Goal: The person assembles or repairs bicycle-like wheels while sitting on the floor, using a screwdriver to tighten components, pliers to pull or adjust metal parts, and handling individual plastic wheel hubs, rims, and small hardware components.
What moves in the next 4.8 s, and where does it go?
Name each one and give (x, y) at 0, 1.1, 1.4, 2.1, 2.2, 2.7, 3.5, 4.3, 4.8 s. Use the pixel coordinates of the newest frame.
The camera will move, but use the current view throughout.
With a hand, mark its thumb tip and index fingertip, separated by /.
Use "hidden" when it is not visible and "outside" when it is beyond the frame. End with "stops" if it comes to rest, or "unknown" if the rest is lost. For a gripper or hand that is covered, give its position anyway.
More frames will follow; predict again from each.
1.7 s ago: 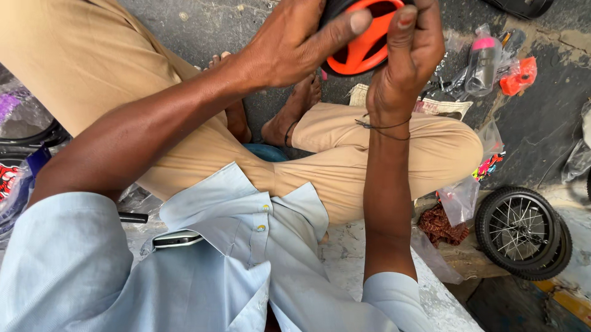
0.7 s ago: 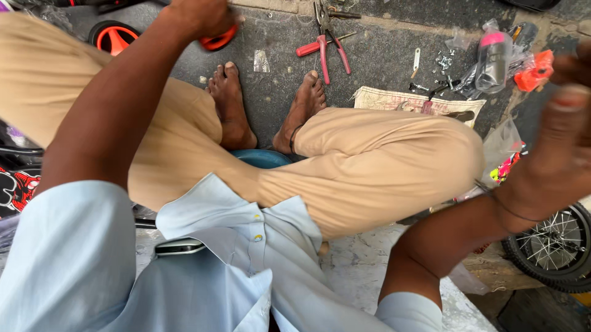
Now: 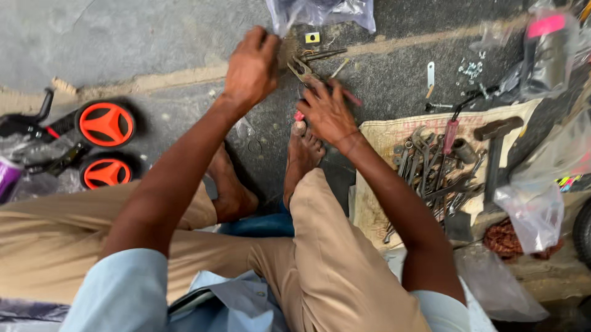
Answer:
red-handled pliers: (319, 83) (402, 50) stops
red-handled screwdriver: (301, 113) (368, 87) stops
large clear plastic bag: (321, 13) hidden hidden (269, 49) (271, 50) (272, 59) (289, 68) (288, 50) (285, 43)
black plastic wheel: hidden hidden hidden (268, 38) (272, 38) (282, 48) (291, 70) (286, 49) (285, 44)
white three-spoke hubcap: hidden hidden hidden (269, 37) (273, 36) (281, 48) hidden hidden hidden
small square metal clip: (312, 38) (320, 105) (347, 115) (490, 112) (488, 113) (459, 110) stops
right hand: (314, 121)/(303, 106) (322, 90)/(314, 94) (335, 103)/(330, 104) (478, 117)/(484, 111) (479, 119)/(483, 113) (425, 98)/(431, 91) (329, 51)/(322, 57) (293, 84)/(301, 68) (286, 69)/(287, 61)

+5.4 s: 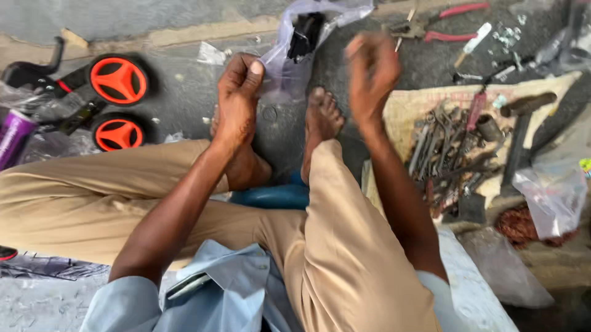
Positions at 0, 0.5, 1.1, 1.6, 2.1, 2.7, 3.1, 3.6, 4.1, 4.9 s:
large clear plastic bag: (300, 46) (269, 71) (273, 51) (270, 45) (267, 50) (265, 56) (264, 61) (275, 63) (283, 36) hidden
black plastic wheel: (303, 35) (283, 59) (251, 18) (264, 21) (259, 22) (266, 22) (272, 22) (286, 84) (290, 110) (309, 92)
black plastic wheel: hidden hidden hidden hidden hidden hidden hidden (275, 60) (274, 76) (325, 64)
white three-spoke hubcap: hidden (283, 61) (247, 16) (261, 20) (257, 22) (264, 20) (271, 19) (286, 84) (289, 113) (308, 93)
black metal wheel brackets: hidden hidden (263, 46) (278, 52) (314, 97) (385, 44) stops
left hand: (259, 74)/(263, 83) (266, 60)/(285, 15) (194, 7)/(191, 14) (242, 70)/(227, 69) (219, 61)/(224, 61) unknown
right hand: (360, 42)/(354, 41) (258, 111)/(263, 103) (314, 85)/(324, 80) (287, 77)/(267, 58) (331, 89)/(332, 78) (350, 81)/(343, 60) (282, 62)/(291, 36) (277, 76)/(301, 42) (283, 107)/(298, 69) (301, 88)/(327, 61)

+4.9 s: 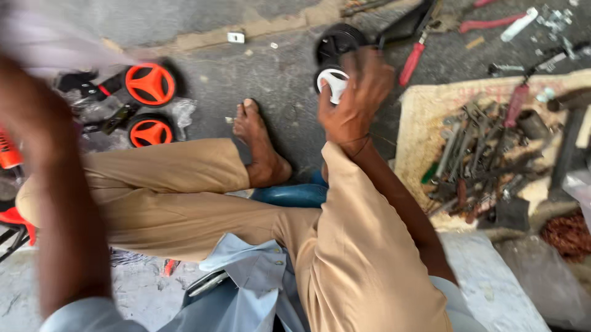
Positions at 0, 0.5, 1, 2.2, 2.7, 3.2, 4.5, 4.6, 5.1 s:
black plastic wheel: (333, 85) (314, 87) (314, 87) (303, 78) (262, 121) (159, 183) (283, 263) (294, 258) (298, 235)
white three-spoke hubcap: (332, 86) (313, 88) (313, 88) (303, 76) hidden hidden hidden hidden hidden
steel punch tool: (365, 6) (365, 6) (365, 6) hidden hidden hidden (387, 275) (390, 243) (384, 215)
small square metal clip: (236, 38) (296, 61) (363, 86) (563, 96) hidden hidden hidden hidden hidden
right hand: (325, 82)/(353, 54) (274, 74)/(261, 63) (369, 61)/(343, 66) (400, 92)/(408, 84) (361, 21)/(358, 11) unknown

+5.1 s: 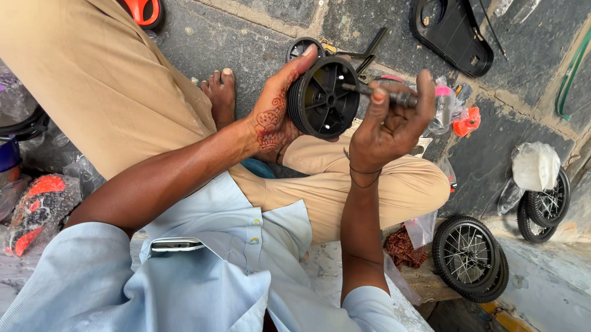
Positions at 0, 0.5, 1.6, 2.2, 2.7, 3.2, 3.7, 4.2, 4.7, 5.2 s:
black plastic wheel: (326, 98) (322, 97) (327, 93) (326, 76) (318, 63) (329, 82) (327, 90) (337, 100) (315, 53) (321, 46)
steel punch tool: (383, 94) (398, 107) (406, 118) (356, 119) (387, 150) (376, 160) (361, 145) (397, 99) (457, 91) (336, 51)
left hand: (305, 49)/(346, 65) (304, 49)/(342, 64) (311, 53)/(348, 55) (292, 28)/(327, 34) (285, 20)/(316, 23) (308, 40)/(352, 42) (308, 37)/(347, 48) (317, 52)/(358, 57) (329, 53)/(308, 27) (306, 18)/(312, 24)
right hand: (377, 89)/(425, 78) (385, 100)/(429, 89) (389, 111)/(440, 103) (366, 125)/(401, 119) (370, 143)/(402, 143) (367, 140)/(378, 120) (359, 136)/(376, 121) (425, 136)/(455, 123) (445, 82)/(479, 71) (310, 51)/(320, 35)

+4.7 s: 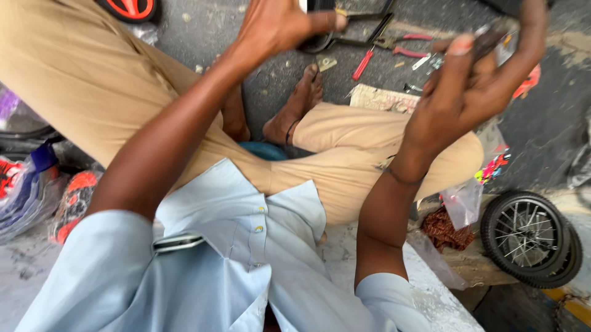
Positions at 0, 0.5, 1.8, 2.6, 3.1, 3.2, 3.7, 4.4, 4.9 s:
black plastic wheel: (316, 28) (323, 18) (228, 5) (259, 19) stops
black plastic wheel: (305, 18) (305, 18) (305, 18) (346, 68) (337, 72) (334, 70) (336, 73) (328, 46) (330, 46)
white three-spoke hubcap: hidden (295, 16) (223, 21) stops
steel punch tool: (480, 48) (337, 22) (468, 51) (409, 40) (406, 53) (446, 88) (446, 109) (378, 79) (371, 124)
left hand: (331, 25)/outside outside (270, 4)/outside (320, 35)/(347, 38) (301, 13)/(360, 27) (301, 14)/(363, 30) (314, 15)/(368, 32) (280, 8)/outside (283, 8)/(335, 8)
right hand: (463, 39)/(507, 18) (306, 27)/(317, 6) (505, 32)/(528, 22) (412, 38)/(446, 16) (398, 47)/(469, 19) (420, 75)/(501, 58) (422, 95)/(451, 73) (393, 100)/(429, 86) (369, 113)/(401, 96)

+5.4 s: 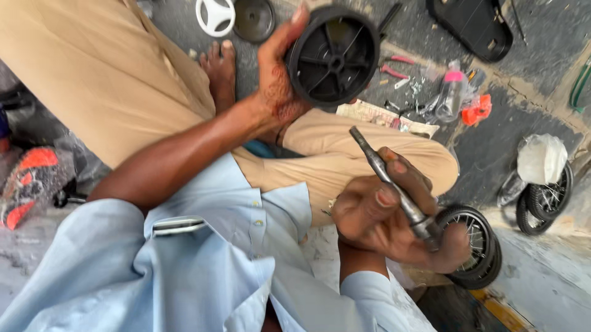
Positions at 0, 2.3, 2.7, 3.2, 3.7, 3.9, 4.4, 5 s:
black plastic wheel: (334, 57) hidden (326, 24) (326, 24) (326, 24) (326, 24) hidden hidden
steel punch tool: (393, 187) (279, 72) hidden hidden hidden hidden hidden hidden
small clear hardware packet: hidden (322, 57) (350, 69) (342, 56) (349, 67) (352, 59) (330, 50) (341, 60)
right hand: (341, 114)/(365, 97) (332, 61)/(333, 62) (363, 66)/(379, 40) (354, 64)/(381, 41) (354, 69)/(380, 45) (351, 63)/(369, 49) (443, 71)/(450, 60) (353, 59)/(361, 49)

